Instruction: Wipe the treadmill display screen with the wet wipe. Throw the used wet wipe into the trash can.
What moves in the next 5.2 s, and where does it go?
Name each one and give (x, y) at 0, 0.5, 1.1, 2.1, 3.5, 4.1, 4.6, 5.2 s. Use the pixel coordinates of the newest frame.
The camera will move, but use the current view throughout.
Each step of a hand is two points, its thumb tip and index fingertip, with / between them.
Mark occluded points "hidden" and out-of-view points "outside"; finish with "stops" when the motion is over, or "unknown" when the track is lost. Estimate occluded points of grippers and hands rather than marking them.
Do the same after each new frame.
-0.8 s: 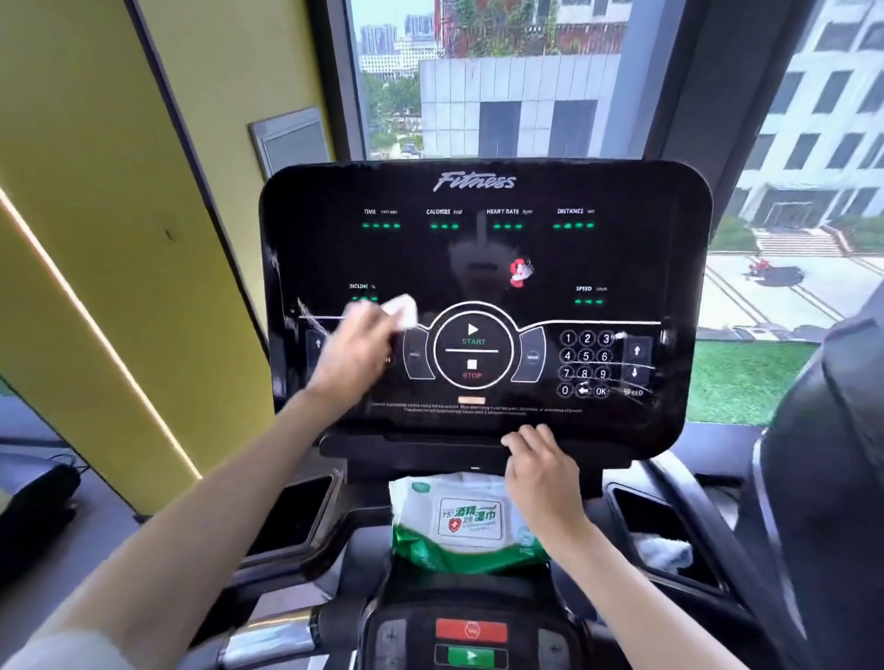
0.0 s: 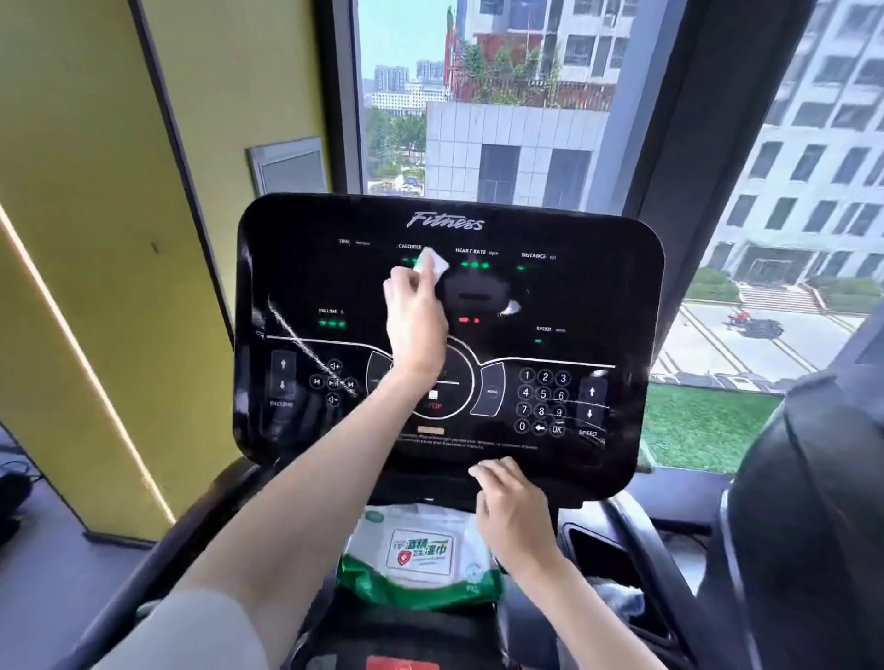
white wet wipe: (431, 265) (316, 311) (429, 374) (306, 271) (440, 413) (569, 510) outside hidden
left hand: (420, 307)/(427, 258) (315, 327)/(313, 311) (400, 384)/(426, 373) (299, 277)/(315, 264) (440, 432)/(451, 405) (556, 499)/(569, 490) outside unknown
right hand: (491, 494)/(476, 484) (513, 484)/(496, 475) (461, 499)/(446, 486) (515, 518)/(509, 495) (499, 450)/(483, 446) (589, 530)/(583, 532) unknown

